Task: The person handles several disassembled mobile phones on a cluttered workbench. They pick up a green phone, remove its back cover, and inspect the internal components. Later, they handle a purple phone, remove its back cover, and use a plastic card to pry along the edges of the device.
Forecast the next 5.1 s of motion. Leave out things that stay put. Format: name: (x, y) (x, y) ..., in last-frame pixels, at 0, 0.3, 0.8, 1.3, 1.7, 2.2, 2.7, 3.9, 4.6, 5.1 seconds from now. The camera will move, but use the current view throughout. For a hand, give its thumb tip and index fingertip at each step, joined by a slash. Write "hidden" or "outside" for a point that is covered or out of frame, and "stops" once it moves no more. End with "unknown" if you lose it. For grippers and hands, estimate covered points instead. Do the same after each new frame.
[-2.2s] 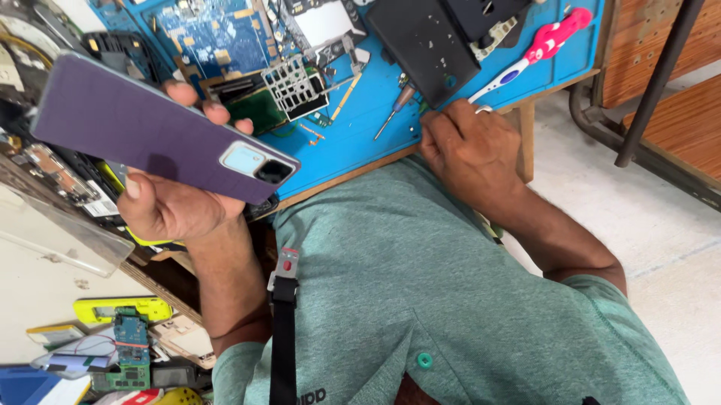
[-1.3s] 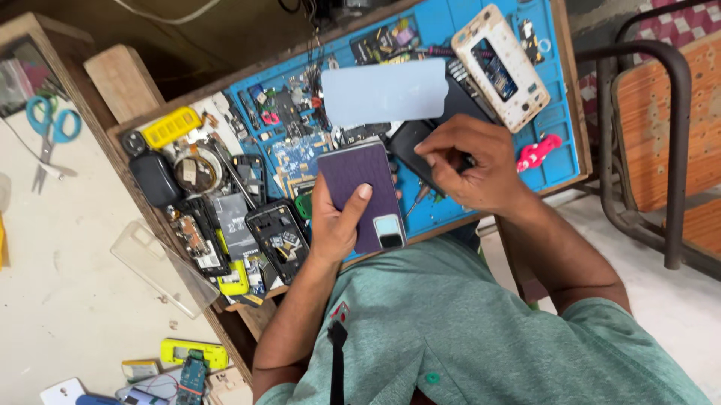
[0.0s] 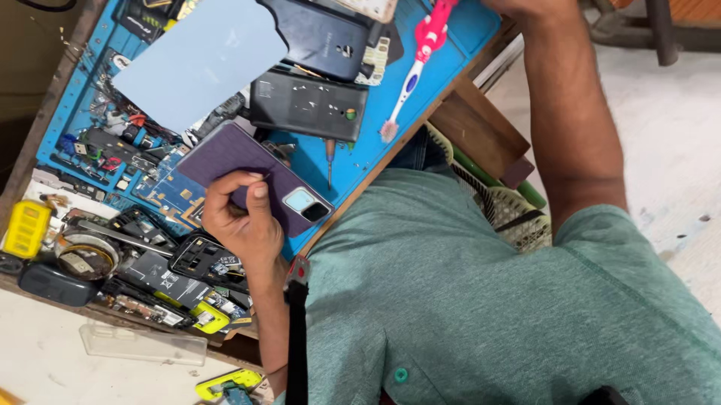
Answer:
purple smartphone: (255, 180) (270, 187) (260, 168) (264, 171) (261, 174) (244, 144) (256, 130) (269, 142) stops
left hand: (262, 179)/(254, 179) (274, 179)/(269, 179) (276, 162)/(271, 153) (282, 164)/(278, 159) (276, 166)/(271, 157) (254, 134)/(248, 124) (268, 124)/(259, 116) (285, 123)/(179, 88) (273, 136)/(187, 85) (283, 131)/(189, 103)

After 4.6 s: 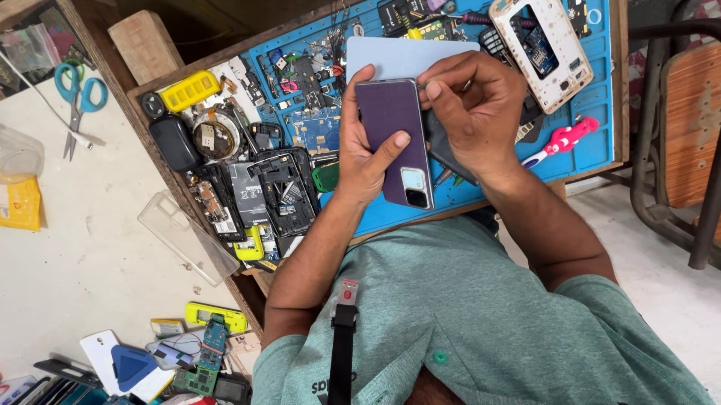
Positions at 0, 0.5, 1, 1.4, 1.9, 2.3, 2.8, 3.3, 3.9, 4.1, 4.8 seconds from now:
purple smartphone: (397, 143) (395, 139) (395, 139) (400, 142) (397, 142) (396, 149) (385, 167) (389, 169) (389, 171) (390, 167) (395, 158)
left hand: (409, 133)/(368, 68) (413, 134)/(360, 80) (414, 138)/(356, 93) (420, 140)/(366, 90) (413, 137)/(358, 81) (411, 139)/(365, 83) (398, 131)/(381, 129) (379, 126)/(370, 124) (380, 130)/(369, 128) (385, 127)/(371, 127) (388, 122)/(373, 126)
right hand: (432, 82)/(437, 86) (430, 86)/(437, 88) (425, 82)/(433, 87) (427, 87)/(436, 94) (426, 84)/(425, 88) (421, 94)/(423, 91) (412, 122)/(415, 119) (400, 123)/(406, 123) (397, 125)/(405, 125) (397, 125)/(407, 125) (403, 115)/(411, 119)

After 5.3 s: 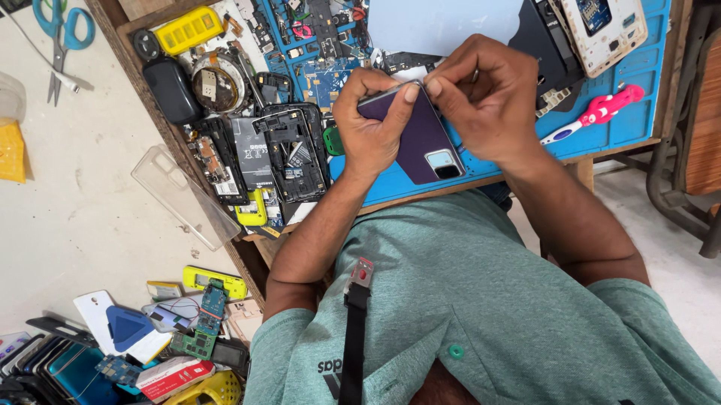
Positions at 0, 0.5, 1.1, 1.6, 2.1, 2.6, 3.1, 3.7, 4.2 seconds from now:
purple smartphone: (412, 132) (412, 131) (412, 144) (412, 144) (412, 138) (413, 136) (413, 136) (413, 145) (415, 149)
left hand: (412, 89)/(395, 90) (407, 86)/(392, 88) (400, 97)/(388, 96) (401, 99)/(390, 96) (408, 100)/(390, 98) (414, 106)/(392, 101) (415, 105)/(394, 101) (416, 103)/(398, 103) (411, 101)/(396, 100)
right hand: (430, 79)/(440, 86) (428, 78)/(435, 85) (422, 96)/(430, 96) (425, 96)/(433, 96) (423, 100)/(436, 99) (424, 110)/(439, 106) (428, 104)/(444, 98) (433, 96)/(446, 97) (430, 99)/(437, 98)

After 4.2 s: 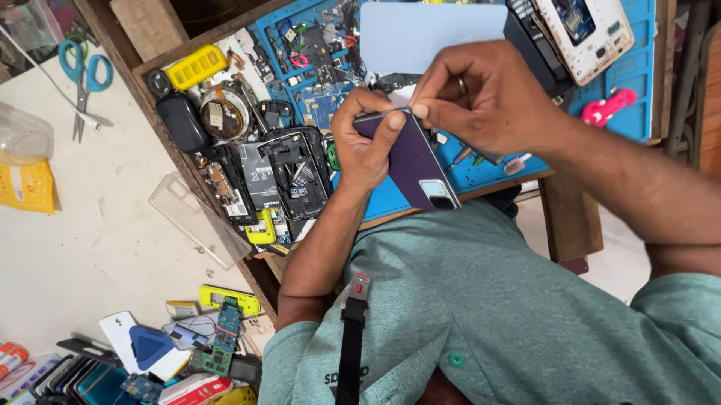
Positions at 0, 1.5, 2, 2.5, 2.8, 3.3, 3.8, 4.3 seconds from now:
purple smartphone: (409, 159) (462, 181) (413, 103) (436, 108) (457, 143) (427, 137) stops
left hand: (403, 114)/(390, 113) (428, 154)/(468, 158) (453, 137)/(434, 54) (437, 207)/(417, 54) (402, 140)/(461, 67) (421, 111)/(460, 92) (428, 127)/(453, 93) (423, 116)/(449, 91)
right hand: (420, 111)/(427, 110) (486, 109)/(496, 97) (550, 15)/(545, 16) (518, 39)/(510, 42) (488, 72)/(496, 62) (506, 67)/(519, 62) (482, 96)/(494, 85) (473, 80)/(486, 74)

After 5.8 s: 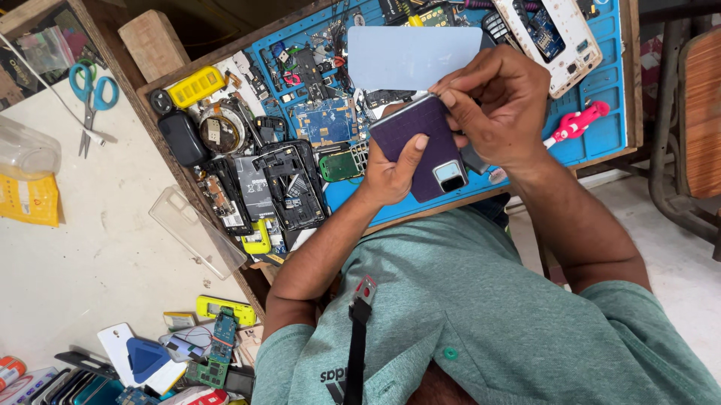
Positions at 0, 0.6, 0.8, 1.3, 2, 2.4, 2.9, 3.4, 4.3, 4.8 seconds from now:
left hand: (423, 138)/(435, 111) (412, 131)/(427, 111) (413, 133)/(422, 112) (422, 131)/(424, 107) (428, 128)/(431, 104) (428, 130)/(436, 103) (425, 126)/(438, 102) (418, 131)/(434, 106) (408, 135)/(427, 116) (413, 135)/(415, 112)
right hand: (447, 86)/(461, 86) (441, 85)/(453, 82) (446, 88)/(465, 90) (438, 83)/(453, 100) (447, 82)/(465, 96) (451, 78)/(480, 79) (451, 77)/(477, 72) (448, 86)/(471, 84) (443, 97)/(461, 98) (438, 99)/(457, 117)

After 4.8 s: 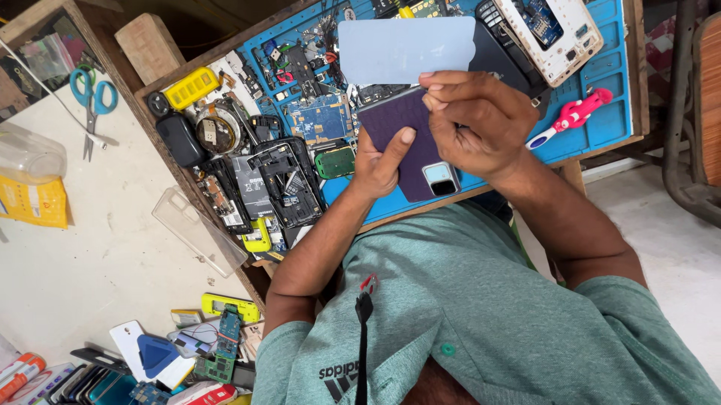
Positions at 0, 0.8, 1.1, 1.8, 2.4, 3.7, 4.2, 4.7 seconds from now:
purple smartphone: (410, 145) (413, 137) (412, 140) (409, 141) (400, 142) (384, 88) (414, 109) (420, 166)
left hand: (408, 132)/(410, 109) (421, 126)/(423, 102) (419, 125)/(429, 98) (419, 124)/(428, 99) (404, 127)/(418, 101) (370, 79)/(349, 8) (338, 137)/(367, 50) (424, 164)/(464, 127)
right hand: (428, 95)/(447, 112) (437, 76)/(458, 84) (437, 72)/(458, 75) (439, 71)/(466, 67) (429, 77)/(447, 72) (477, 72)/(472, 68) (483, 49)/(480, 44) (435, 97)/(430, 92)

